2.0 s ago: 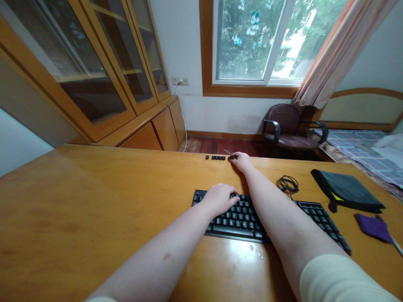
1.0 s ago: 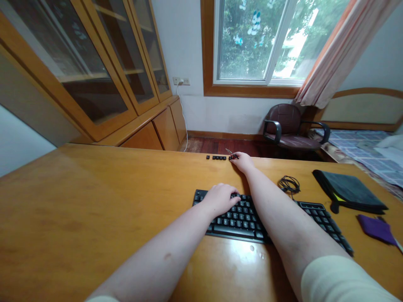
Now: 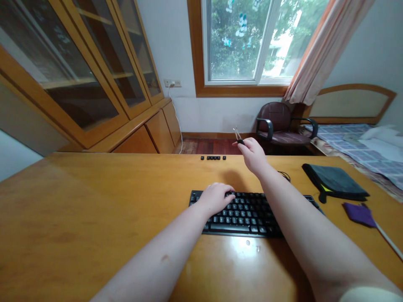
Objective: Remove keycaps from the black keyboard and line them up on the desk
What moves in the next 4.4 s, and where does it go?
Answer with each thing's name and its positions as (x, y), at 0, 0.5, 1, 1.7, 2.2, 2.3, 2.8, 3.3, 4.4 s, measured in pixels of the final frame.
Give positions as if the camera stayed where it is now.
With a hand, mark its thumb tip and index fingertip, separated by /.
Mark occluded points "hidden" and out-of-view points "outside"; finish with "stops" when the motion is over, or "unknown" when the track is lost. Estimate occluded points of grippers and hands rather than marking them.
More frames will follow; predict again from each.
wire keycap puller with black handle: (240, 141) (240, 176) (236, 179) (234, 185) (236, 181) (236, 180) (236, 180) (240, 176) (240, 179)
left hand: (234, 196)/(235, 193) (234, 197)/(234, 185) (234, 197)/(234, 191) (234, 195)/(232, 193) (234, 195)/(235, 192) (234, 195)/(235, 192) (234, 195)/(235, 192) (233, 190)/(234, 186) (229, 188)/(233, 184)
right hand: (239, 145)/(233, 147) (235, 180)/(235, 176) (234, 181)/(234, 189) (231, 188)/(234, 193) (233, 184)/(236, 193) (233, 184)/(236, 192) (233, 183)/(235, 191) (237, 178)/(235, 185) (236, 182)/(230, 184)

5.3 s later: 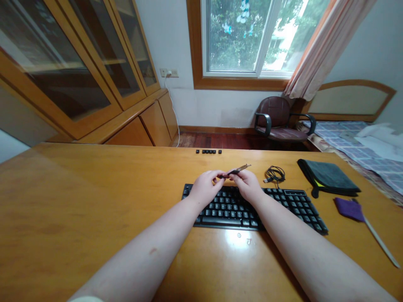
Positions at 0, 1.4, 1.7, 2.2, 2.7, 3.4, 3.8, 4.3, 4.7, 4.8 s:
wire keycap puller with black handle: (236, 171) (239, 172) (246, 169) (237, 178) (240, 136) (228, 147) (227, 148) (228, 148) (235, 145) (238, 143)
black keycap: (220, 176) (221, 175) (220, 173) (224, 177) (231, 142) (225, 153) stops
left hand: (224, 180)/(227, 176) (219, 174)/(221, 169) (219, 174)/(220, 169) (221, 177)/(221, 167) (227, 188)/(229, 183) (227, 189)/(230, 187) stops
right hand: (230, 175)/(224, 176) (232, 174)/(228, 177) (239, 170)/(233, 168) (224, 181)/(221, 176) (231, 144)/(232, 140) (225, 154)/(225, 150) (224, 154)/(224, 151) (224, 152)/(225, 149) (232, 145)/(233, 152) (232, 143)/(232, 147)

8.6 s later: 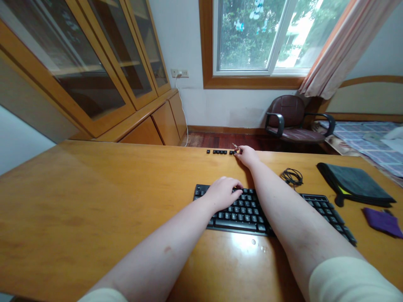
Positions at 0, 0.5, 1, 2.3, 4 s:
wire keycap puller with black handle: (239, 148) (239, 149) (237, 148) (237, 149) (262, 135)
right hand: (235, 154)/(235, 151) (235, 154)/(235, 150) (233, 154)/(233, 150) (234, 154)/(234, 150) (258, 140)/(250, 140)

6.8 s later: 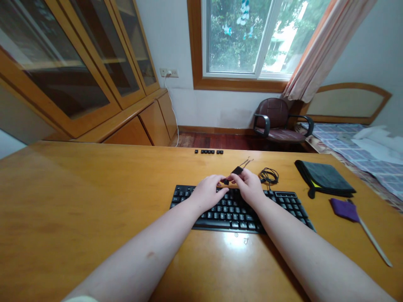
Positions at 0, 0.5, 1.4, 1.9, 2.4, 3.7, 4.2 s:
wire keycap puller with black handle: (237, 170) (235, 175) (242, 169) (243, 180) (242, 174) (228, 148) (229, 149)
black keycap: (226, 181) (225, 182) (228, 180) (225, 180) (223, 177) (226, 152) (226, 152)
left hand: (227, 189)/(227, 181) (226, 186)/(228, 183) (224, 181)/(231, 178) (225, 179)/(226, 179) (224, 179)/(222, 171) (227, 185)/(231, 184) (228, 186)/(232, 186)
right hand: (232, 175)/(230, 177) (230, 180)/(226, 180) (236, 173)/(234, 175) (237, 182)/(230, 182) (235, 176)/(229, 171) (228, 153)/(226, 150) (228, 154)/(226, 151)

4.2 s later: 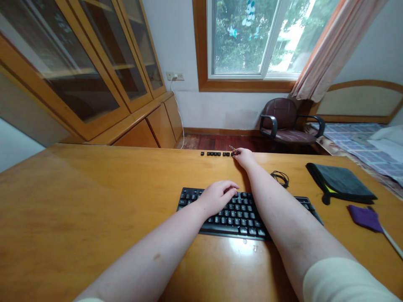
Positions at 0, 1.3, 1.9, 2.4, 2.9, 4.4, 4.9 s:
wire keycap puller with black handle: (236, 151) (236, 151) (235, 151) (236, 150) (254, 132) (230, 196) (238, 190)
left hand: (236, 190)/(240, 189) (236, 191)/(240, 191) (235, 191)/(240, 191) (236, 191)/(240, 192) (236, 194)/(239, 192) (229, 201)/(231, 200) (236, 198)/(232, 198)
right hand: (234, 156)/(233, 153) (232, 156)/(232, 153) (232, 156)/(232, 153) (232, 156)/(232, 153) (252, 132)/(245, 130) (230, 201)/(228, 197) (234, 191)/(233, 192)

